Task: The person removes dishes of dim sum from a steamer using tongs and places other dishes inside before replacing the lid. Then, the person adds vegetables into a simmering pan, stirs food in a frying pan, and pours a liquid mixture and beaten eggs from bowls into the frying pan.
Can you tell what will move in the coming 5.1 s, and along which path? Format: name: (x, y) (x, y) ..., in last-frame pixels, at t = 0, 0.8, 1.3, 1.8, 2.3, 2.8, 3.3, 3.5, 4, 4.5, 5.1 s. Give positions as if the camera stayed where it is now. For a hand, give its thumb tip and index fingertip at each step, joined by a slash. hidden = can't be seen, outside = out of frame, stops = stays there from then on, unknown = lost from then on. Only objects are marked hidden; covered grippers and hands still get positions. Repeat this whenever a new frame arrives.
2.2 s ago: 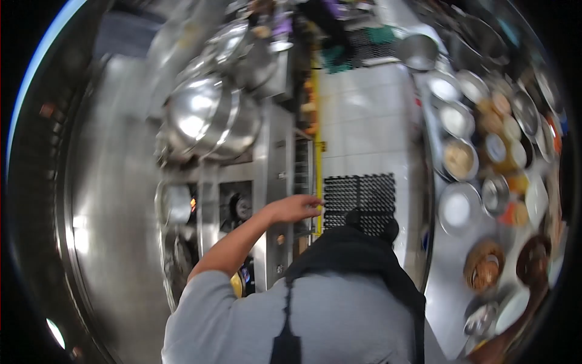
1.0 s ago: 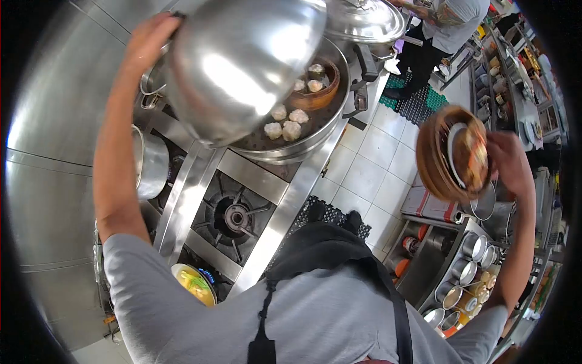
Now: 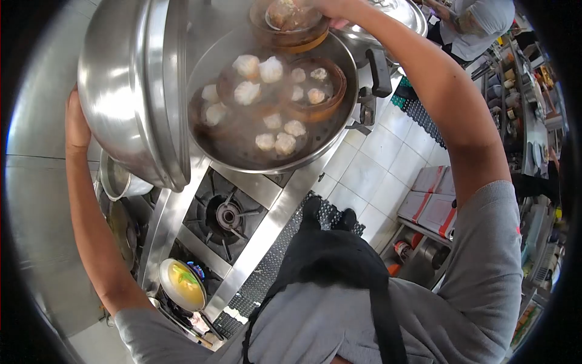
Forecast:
domed steel steamer lid: (135, 91) (138, 95) (144, 93) (155, 97) (157, 87) (158, 79) (222, 55) (273, 83) (298, 93) stops
dark bamboo basket with a dish of food: (289, 20) (276, 29) (272, 33) (271, 38) (267, 42) (264, 51) hidden hidden hidden hidden hidden
light bamboo basket with a dish of food: (396, 356) (396, 356) (396, 356) (396, 356) (396, 356) (396, 356) (396, 356) (396, 356) (396, 356) (394, 357) outside
left hand: (83, 86)/(99, 77) (82, 81)/(99, 67) (85, 75)/(101, 62) (85, 71)/(102, 57) (87, 70)/(104, 58) (86, 72)/(101, 61) (133, 35)/(139, 32) (228, 27)/(208, 14) (343, 49)/(321, 23) (372, 67)/(347, 33) (247, 15)/outside
right hand: (319, 7)/(323, 14) (305, 20)/(314, 26) (298, 24)/(308, 32) (297, 30)/(305, 37) (284, 46)/(293, 46) (283, 46)/(286, 45) (377, 137)/(371, 128) (414, 236)/(414, 223) outside (402, 358)/(405, 355) outside

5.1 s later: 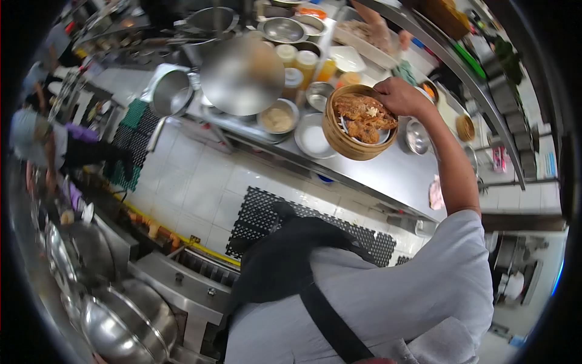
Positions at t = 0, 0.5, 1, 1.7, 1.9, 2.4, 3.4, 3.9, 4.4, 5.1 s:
domed steel steamer lid: (114, 329) (113, 354) outside outside outside outside (119, 335) stops
light bamboo basket with a dish of food: (360, 121) (112, 249) (83, 314) (104, 333) (105, 333) (109, 334) hidden hidden hidden hidden
left hand: (94, 348)/(89, 348) outside unknown
right hand: (377, 100)/(380, 100) (86, 236)/(89, 229) (72, 305)/(72, 299) (89, 328)/(89, 323) (92, 328)/(92, 324) (95, 326)/(96, 322) (86, 290)/(83, 291) (163, 248)/(158, 243) outside (383, 331)/(383, 332)

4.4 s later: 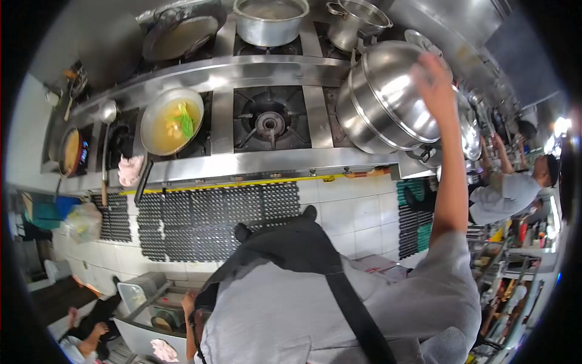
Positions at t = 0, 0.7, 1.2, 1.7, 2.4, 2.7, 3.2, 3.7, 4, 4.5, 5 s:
steel bowl of white slurry: (304, 355) (304, 355) (304, 355) (304, 355) (304, 355) (304, 355) (304, 356) (317, 323) (367, 284) (399, 239) (406, 247)
left hand: (195, 289)/(197, 291) (197, 301)/(202, 300) (147, 306)/(150, 306) (110, 266)/(115, 268) (100, 187)/(110, 190) (141, 202)/(143, 203) (209, 206)/(210, 203) (336, 295)/(332, 293) (368, 268)/(360, 269) (403, 232)/(396, 231) (411, 239)/(405, 240)
right hand: (415, 82)/(425, 69) (136, 248)/(130, 236) (97, 195)/(113, 202) (95, 168)/(99, 169) (89, 208)/(97, 204) (163, 264)/(168, 260) (292, 360)/(284, 353) (304, 335)/(305, 331) (368, 310)/(366, 306) (410, 354)/(407, 355) (414, 353)/(412, 354)

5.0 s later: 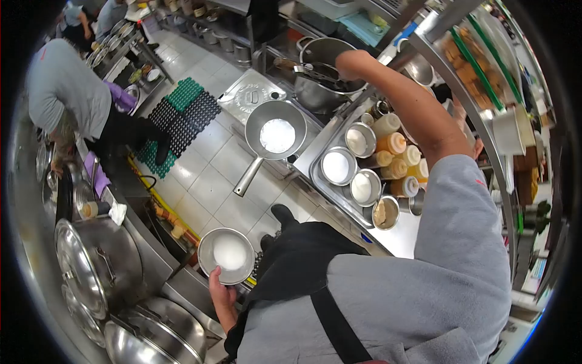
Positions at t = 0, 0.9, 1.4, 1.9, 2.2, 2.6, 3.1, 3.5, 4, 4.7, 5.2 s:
steel bowl of white slurry: (226, 256) (305, 245) (416, 296) (440, 324) (445, 328) (454, 329) (446, 343) (444, 357) outside outside outside
perforated steel serving spoon: hidden (342, 268) (432, 322) (445, 342) (446, 345) (456, 342) outside outside outside outside outside
left hand: (216, 267)/(221, 258) (284, 244)/(296, 234) (415, 290)/(412, 291) (447, 313)/(439, 316) (453, 318)/(444, 321) (460, 320)/(452, 323) (454, 338)/(446, 338) (452, 353)/(445, 352) (448, 363)/(443, 363) outside outside
right hand: (349, 75)/(350, 74) (359, 307)/(360, 295) (428, 340)/(435, 328) (432, 360)/(437, 353) (433, 363)/(436, 357) (443, 358)/(447, 354) outside outside outside outside outside

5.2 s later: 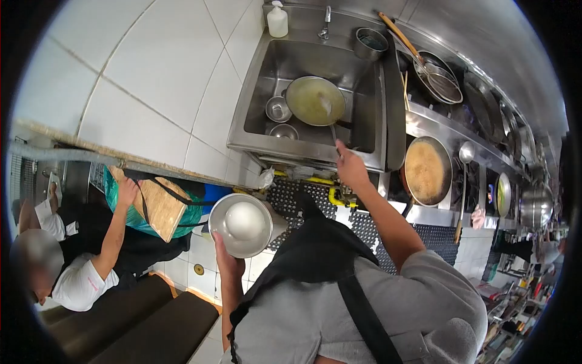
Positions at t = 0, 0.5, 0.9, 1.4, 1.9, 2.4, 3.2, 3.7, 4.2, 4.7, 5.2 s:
steel bowl of white slurry: (240, 225) (229, 248) (231, 228) (261, 196) (302, 216) (357, 231) (394, 238) (381, 224) (377, 210) (387, 207) (385, 209)
perforated steel serving spoon: (333, 130) (335, 136) (301, 161) (301, 225) (336, 252) (389, 269) (438, 264) (401, 258) (411, 253) (431, 248) (412, 239)
left hand: (214, 233)/(225, 218) (203, 257)/(216, 240) (206, 238)/(217, 223) (236, 200)/(258, 195) (279, 214)/(295, 209) (344, 236)/(351, 229) (380, 239)/(387, 236) (370, 231)/(365, 219) (367, 216)/(365, 208) (383, 216)/(376, 205) (378, 221)/(373, 209)
right hand: (338, 157)/(340, 138) (344, 165)/(345, 150) (337, 196)/(330, 185) (318, 247)/(320, 238) (363, 274)/(361, 263) (403, 283)/(404, 275) (459, 278)/(456, 268) (411, 277)/(411, 271) (425, 273)/(425, 262) (444, 272)/(446, 261) (421, 261)/(420, 254)

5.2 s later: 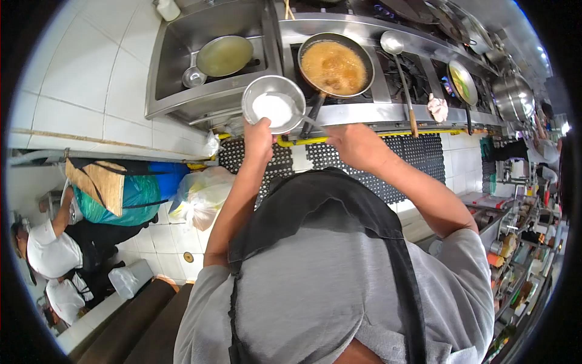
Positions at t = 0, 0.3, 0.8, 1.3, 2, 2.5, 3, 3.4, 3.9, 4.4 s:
steel bowl of white slurry: (274, 105) (272, 114) (289, 109) (288, 112) (281, 111) (273, 108) (286, 80) (280, 92) (255, 95) (249, 91)
perforated steel serving spoon: (307, 119) (311, 139) (340, 126) (318, 139) (308, 127) (293, 128) (367, 101) (370, 99) (355, 92) (358, 92)
left hand: (268, 118)/(264, 111) (272, 126)/(266, 120) (285, 123)/(282, 118) (286, 125)/(272, 114) (279, 124)/(268, 116) (268, 117)/(261, 112) (280, 90)/(279, 89) (276, 99)/(272, 99) (251, 103)/(255, 103) (243, 99)/(247, 100)
right hand: (334, 143)/(333, 137) (329, 157)/(325, 160) (369, 152)/(366, 140) (337, 158)/(333, 154) (336, 156)/(335, 143) (321, 156)/(317, 146) (369, 112)/(365, 105) (370, 101)/(367, 94) (358, 98)/(357, 95) (368, 102)/(367, 101)

